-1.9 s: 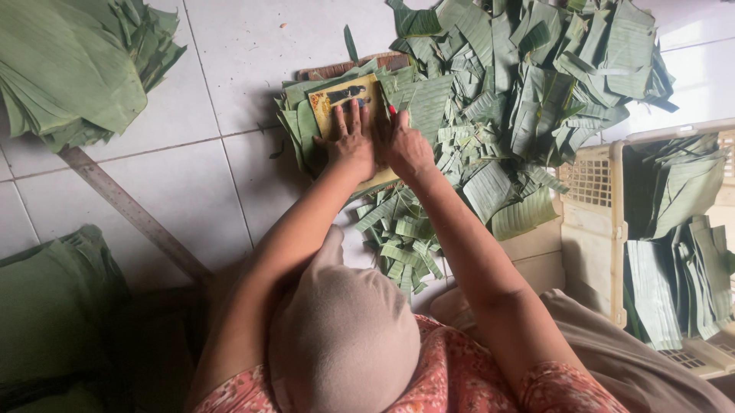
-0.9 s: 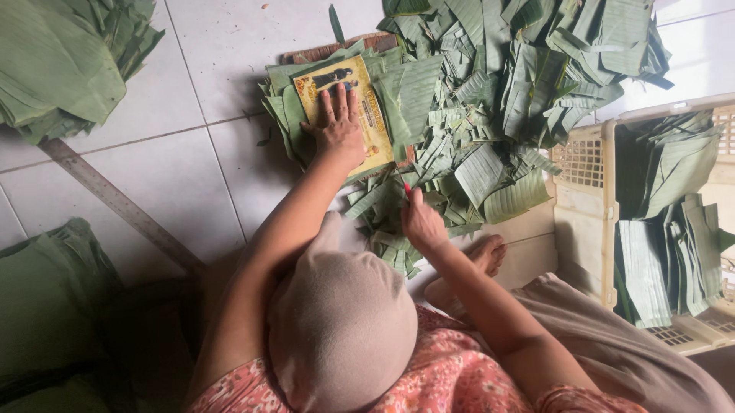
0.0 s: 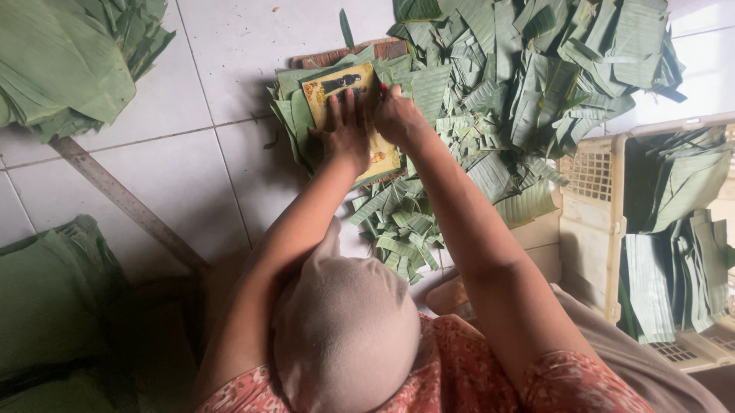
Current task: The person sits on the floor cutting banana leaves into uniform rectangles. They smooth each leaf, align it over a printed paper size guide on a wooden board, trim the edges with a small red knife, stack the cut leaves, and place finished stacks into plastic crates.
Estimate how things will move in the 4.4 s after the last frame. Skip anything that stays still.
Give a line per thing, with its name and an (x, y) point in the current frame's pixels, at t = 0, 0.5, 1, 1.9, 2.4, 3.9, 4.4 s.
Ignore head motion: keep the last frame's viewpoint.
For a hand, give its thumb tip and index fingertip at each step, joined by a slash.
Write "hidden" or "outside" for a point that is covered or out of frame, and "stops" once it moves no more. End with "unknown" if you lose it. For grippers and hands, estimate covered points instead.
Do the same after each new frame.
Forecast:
red utility knife: (382, 87) (412, 188) (381, 73) (419, 167) (384, 85) (421, 115) (468, 103)
right hand: (374, 98)/(392, 97) (410, 204)/(420, 200) (374, 79)/(389, 77) (415, 180)/(426, 177) (376, 90)/(387, 90) (409, 132)/(415, 126) (460, 110)/(465, 101)

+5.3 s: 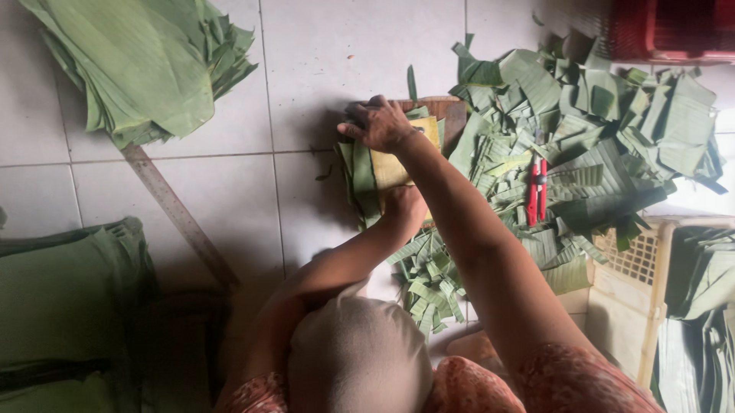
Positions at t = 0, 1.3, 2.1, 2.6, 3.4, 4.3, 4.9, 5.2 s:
red utility knife: (537, 187) (537, 187) (537, 187) (537, 187) (537, 187) (537, 187) (537, 187) (535, 167)
yellow printed paper size guide: (402, 163) (415, 176) (400, 170) (383, 174) (396, 169) stops
stack of trimmed banana leaves: (385, 172) (397, 175) (416, 164) (392, 170) (385, 168) stops
left hand: (423, 200)/(421, 199) (425, 202)/(431, 166) (389, 190)/(385, 187) (364, 185)/(351, 185) (358, 174)/(353, 172) (358, 173)/(352, 169) (394, 174)/(400, 153) (391, 183)/(399, 152)
right hand: (335, 130)/(346, 114) (398, 168)/(390, 152) (430, 193)/(424, 188) (411, 169)/(425, 168) (405, 165)/(434, 157) (399, 162)/(430, 153) (410, 163)/(429, 159) (515, 180)/(534, 171)

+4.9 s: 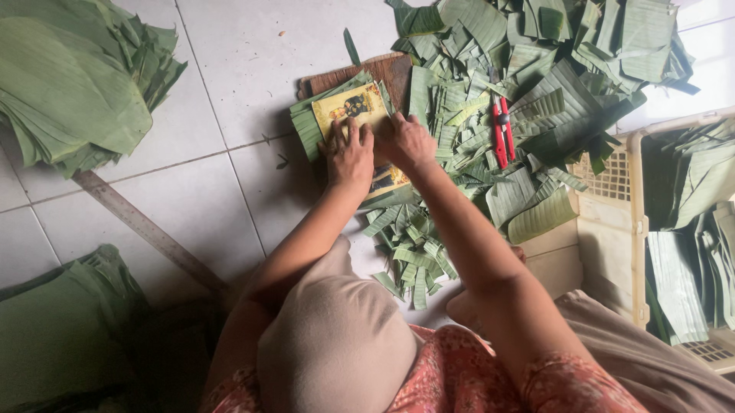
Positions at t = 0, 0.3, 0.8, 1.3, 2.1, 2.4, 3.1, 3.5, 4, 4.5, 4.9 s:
red utility knife: (502, 126) (500, 110) (423, 126) (388, 105) (435, 221) (397, 108) (413, 178) (418, 177) (416, 125) (459, 141) (456, 155)
left hand: (363, 148)/(364, 126) (362, 158)/(363, 125) (369, 180)/(363, 124) (370, 177)/(362, 124) (372, 174)/(364, 118) (370, 177)/(364, 126) (370, 175)/(363, 121) (371, 174)/(363, 120) (360, 161)/(359, 126) (338, 137)/(316, 90) (333, 139)/(306, 94)
right hand: (376, 134)/(395, 125) (486, 128)/(503, 114) (421, 136)/(430, 132) (383, 120)/(396, 116) (430, 230)/(439, 222) (386, 124)/(403, 119) (411, 191)/(421, 187) (417, 189)/(426, 186) (411, 140)/(424, 137) (450, 153)/(456, 159) (447, 164)/(453, 167)

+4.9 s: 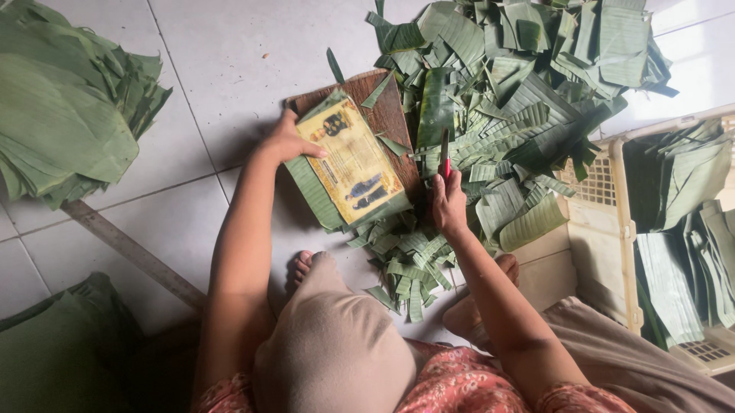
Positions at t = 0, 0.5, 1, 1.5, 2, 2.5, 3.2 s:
red utility knife: (444, 165) (417, 161) (394, 168) (450, 177) (460, 165) stops
yellow printed paper size guide: (350, 159) (323, 128) (320, 122) (324, 121) (327, 119) (332, 117) (356, 129)
stack of trimmed banana leaves: (341, 164) (320, 136) (315, 131) (318, 130) (318, 134) (320, 133) (256, 63)
left hand: (323, 154)/(294, 111) (322, 130)/(344, 93) (367, 175)/(349, 117) (370, 166)/(344, 113) (299, 149)/(296, 148) (309, 154)/(291, 147) (246, 137)/(236, 100)
right hand: (437, 174)/(443, 177) (413, 177)/(421, 175) (388, 184)/(400, 184) (445, 190)/(453, 187) (321, 164)/(327, 120) (317, 169)/(330, 118) (358, 133)/(341, 121)

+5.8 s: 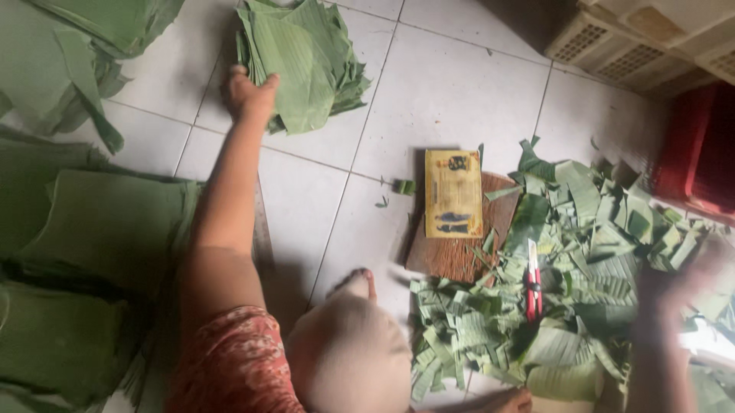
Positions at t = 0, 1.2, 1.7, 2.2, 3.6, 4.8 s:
bundle of untrimmed banana leaves: (296, 63) (298, 75) (294, 77) (293, 79) (292, 78) (455, 216)
left hand: (286, 71)/(248, 61) (299, 106)/(273, 92) (297, 112)/(275, 99) (297, 111)/(272, 99) (266, 108)/(228, 99) (428, 217)/(420, 199)

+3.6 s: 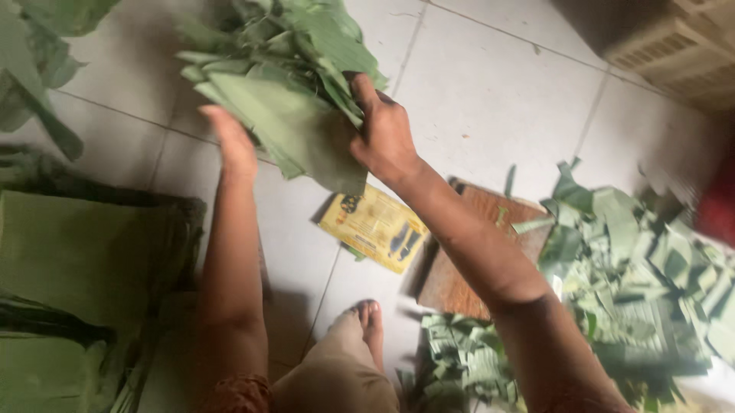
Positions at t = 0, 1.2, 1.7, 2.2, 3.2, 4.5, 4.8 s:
bundle of untrimmed banana leaves: (293, 92) (468, 230) (476, 260) (475, 223) (483, 238) (497, 239) (499, 238)
left hand: (257, 102)/(210, 87) (440, 230)/(431, 207) (444, 242)/(460, 212) (443, 232)/(433, 207) (423, 197)/(416, 195) (431, 216)/(431, 219) (434, 209)/(439, 221)
right hand: (356, 122)/(351, 77) (478, 257)/(506, 234) (518, 294)/(514, 249) (493, 249)/(518, 240) (460, 268)/(453, 263) (463, 250)/(477, 233) (439, 245)/(475, 233)

